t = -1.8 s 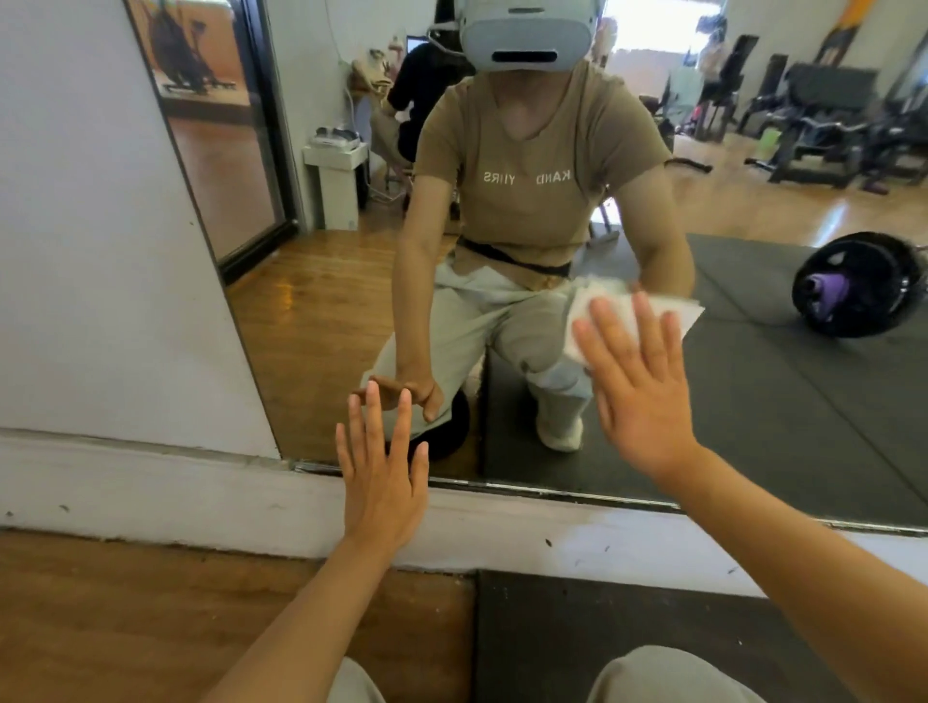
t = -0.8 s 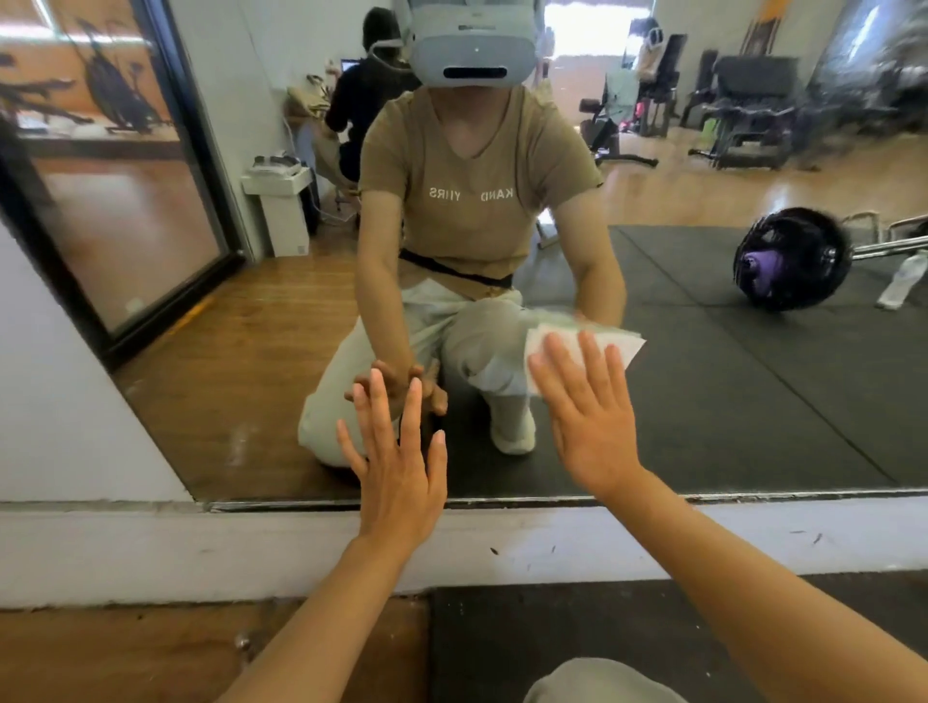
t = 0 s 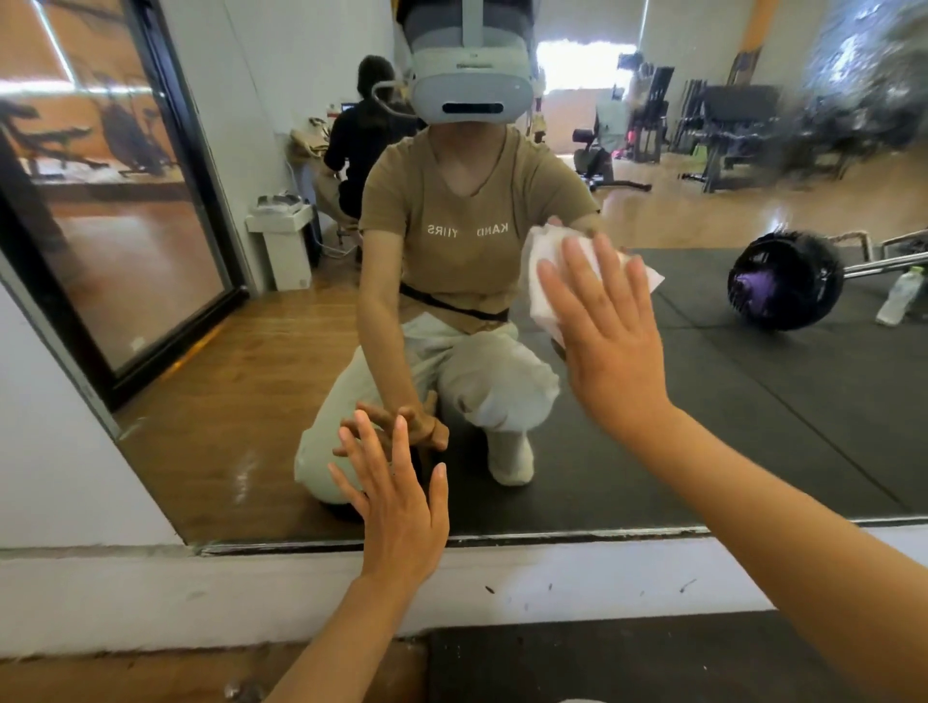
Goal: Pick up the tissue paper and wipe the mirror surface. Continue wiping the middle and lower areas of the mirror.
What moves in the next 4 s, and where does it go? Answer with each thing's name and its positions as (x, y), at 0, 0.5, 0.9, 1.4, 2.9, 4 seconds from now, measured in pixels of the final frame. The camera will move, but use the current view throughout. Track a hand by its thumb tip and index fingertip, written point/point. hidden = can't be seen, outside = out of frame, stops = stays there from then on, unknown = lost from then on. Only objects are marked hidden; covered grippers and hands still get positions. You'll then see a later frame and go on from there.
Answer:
white folded tissue paper: (583, 283) (537, 396) outside (515, 155) hidden hidden
left hand: (438, 464)/(396, 416) (434, 396)/(399, 334) (454, 285)/(425, 210) (439, 277)/(415, 197) unknown
right hand: (574, 306)/(555, 251) (550, 419)/(492, 409) outside (530, 195)/(463, 173) unknown

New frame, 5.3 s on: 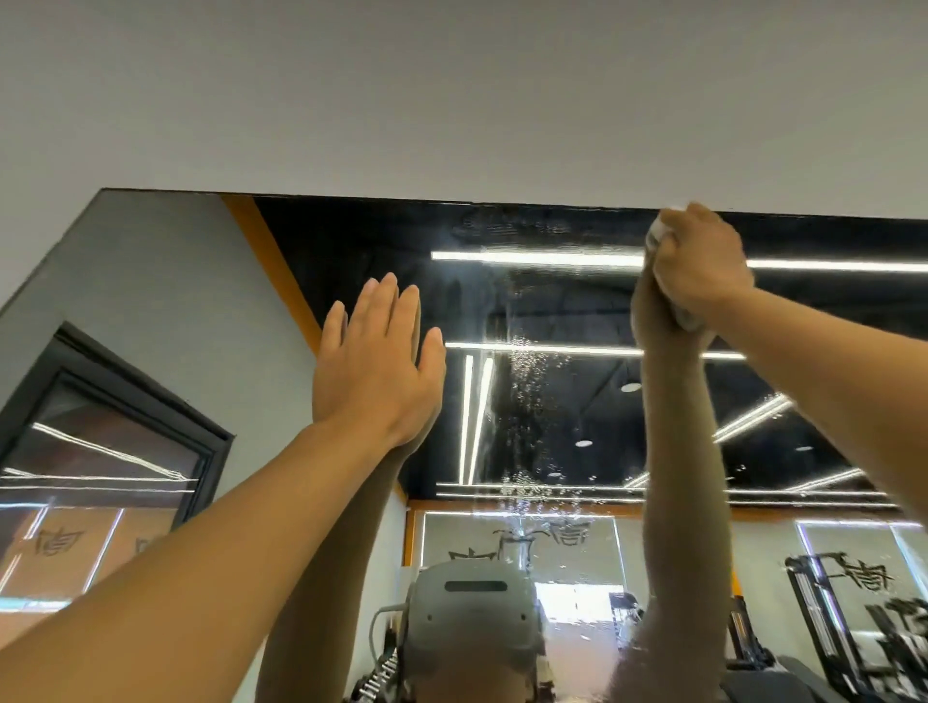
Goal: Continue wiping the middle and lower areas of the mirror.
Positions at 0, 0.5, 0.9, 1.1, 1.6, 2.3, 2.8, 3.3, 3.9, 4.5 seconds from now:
white folded tissue paper: (664, 238) (497, 238) (690, 224) (523, 226) (787, 236) (666, 226) (672, 246) (819, 262) (667, 337) (773, 290)
left hand: (432, 322)/(409, 277) (435, 324)/(410, 273) (503, 342)/(469, 282) (501, 343)/(467, 284) (514, 340)/(483, 284) (573, 355)/(542, 293) (567, 358)/(535, 303) (573, 359)/(537, 305) (570, 353)/(533, 298) (439, 418)/(413, 347)
right hand: (668, 232)/(658, 241) (506, 239)/(495, 196) (682, 245)/(695, 218) (529, 244)/(522, 221) (794, 252)/(785, 229) (692, 248)/(676, 190) (681, 272)/(675, 226) (830, 288)/(824, 232) (669, 382)/(648, 323) (758, 316)/(763, 286)

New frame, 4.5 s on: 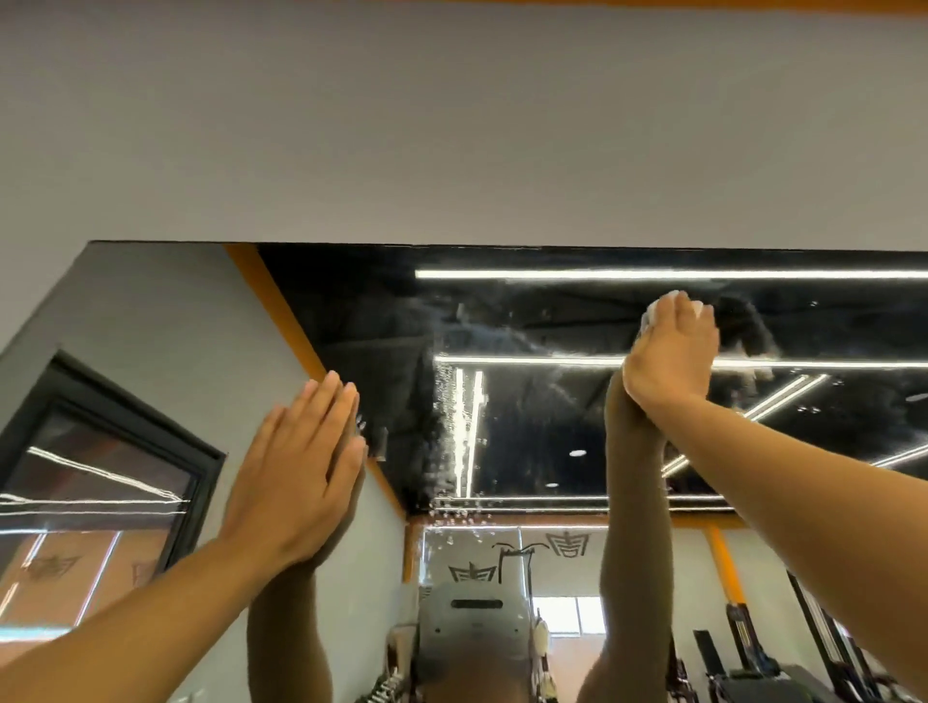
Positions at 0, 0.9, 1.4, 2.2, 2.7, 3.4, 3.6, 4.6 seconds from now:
white folded tissue paper: (660, 317) (557, 287) (330, 325) (362, 308) (360, 570) (420, 499) (440, 609) (548, 599)
left hand: (357, 437)/(343, 377) (315, 440)/(300, 367) (310, 436)/(295, 368) (302, 441)/(301, 378) (300, 441)/(302, 377) (303, 440)/(295, 385) (363, 472)/(350, 407) (485, 564)/(458, 478)
right hand: (649, 340)/(653, 314) (546, 311)/(560, 284) (341, 341)/(323, 299) (370, 314)/(360, 285) (390, 602)/(342, 564) (443, 553)/(403, 513) (483, 655)/(423, 619) (598, 650)/(531, 599)

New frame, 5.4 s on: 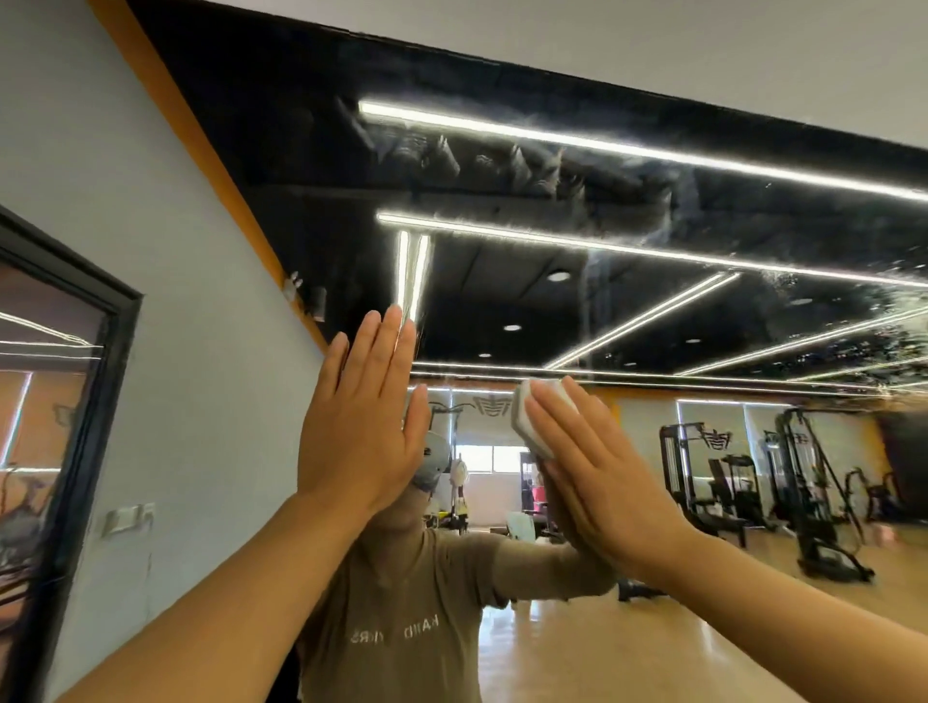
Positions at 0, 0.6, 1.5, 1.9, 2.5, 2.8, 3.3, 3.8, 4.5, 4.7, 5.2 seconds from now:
white folded tissue paper: (538, 413) (614, 194) (641, 199) (655, 380) (637, 250) (626, 393) (606, 353) (569, 385) (571, 252) (553, 279) (508, 520)
left hand: (428, 380)/(406, 323) (422, 386)/(403, 321) (497, 442)/(467, 377) (496, 441)/(470, 376) (527, 516)/(494, 445) (531, 515)/(497, 445) (532, 526)/(502, 448) (504, 519)/(477, 437) (451, 566)/(429, 482) (450, 567)/(426, 483) (385, 556)/(358, 468)
right hand: (546, 461)/(533, 394) (614, 208)/(628, 169) (629, 211)/(652, 179) (642, 425)/(650, 366) (638, 267)/(646, 228) (632, 436)/(619, 378) (616, 393)/(595, 339) (580, 434)/(556, 379) (580, 278)/(577, 228) (559, 316)/(557, 260) (534, 553)/(490, 507)

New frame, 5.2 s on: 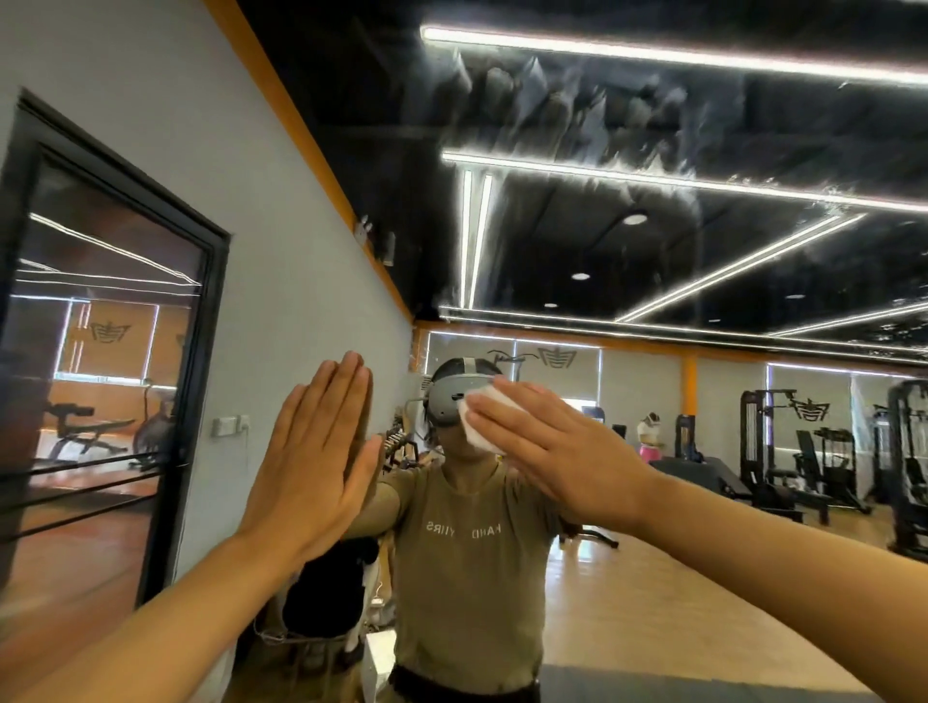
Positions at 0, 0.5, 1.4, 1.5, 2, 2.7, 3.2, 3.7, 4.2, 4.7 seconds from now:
white folded tissue paper: (489, 417) (495, 213) (457, 176) (433, 240) (410, 332) (313, 408) (329, 144) (264, 403) (271, 171) (284, 465)
left hand: (379, 434)/(361, 363) (349, 427)/(339, 362) (347, 424)/(336, 362) (347, 426)/(336, 362) (334, 428)/(335, 361) (232, 382)/(236, 325) (227, 381)/(232, 324) (237, 386)/(232, 322) stops
right hand: (511, 449)/(472, 404) (495, 248)/(505, 192) (457, 209)/(466, 157) (439, 274)/(441, 218) (409, 377)/(402, 320) (311, 454)/(302, 398) (325, 169)/(345, 123) (263, 443)/(256, 389) (269, 196)/(278, 145) (272, 507)/(281, 442)

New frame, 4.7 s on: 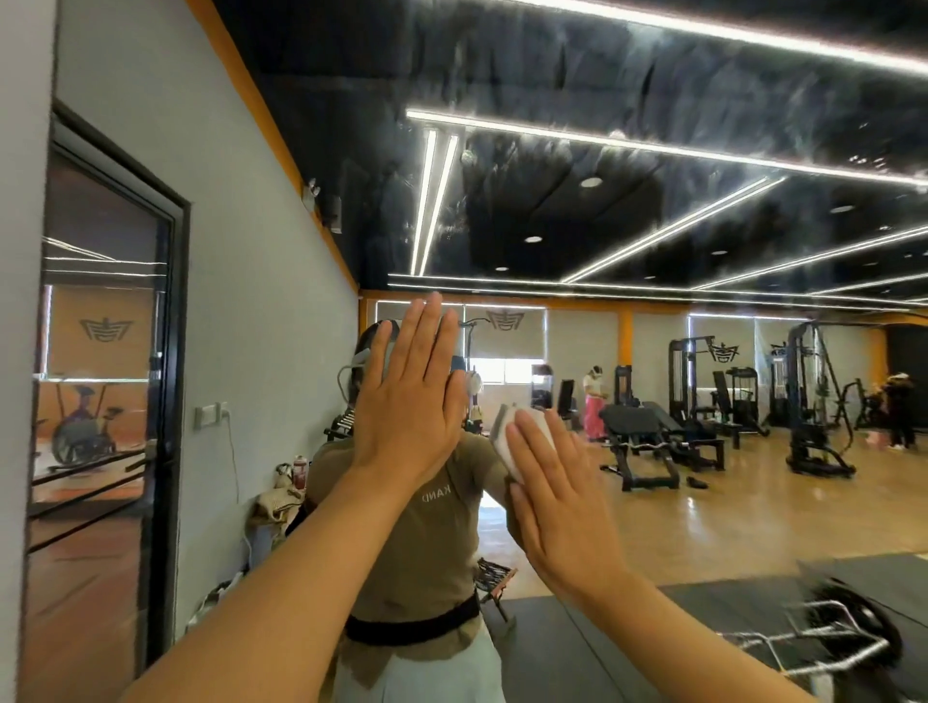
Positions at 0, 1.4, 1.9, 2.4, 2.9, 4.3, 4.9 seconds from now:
white folded tissue paper: (519, 439) (622, 273) (660, 445) (689, 238) (723, 488) (805, 268) (817, 468)
left hand: (458, 366)/(443, 306) (553, 485)/(541, 416) (556, 476)/(545, 414) (554, 475)/(538, 417) (627, 498)/(609, 437) (653, 500)/(628, 447) (652, 499)/(634, 446)
right hand: (515, 478)/(514, 419) (617, 303)/(631, 256) (652, 480)/(666, 426) (682, 264)/(692, 221) (717, 527)/(724, 468) (799, 291)/(814, 251) (807, 498)/(824, 445)

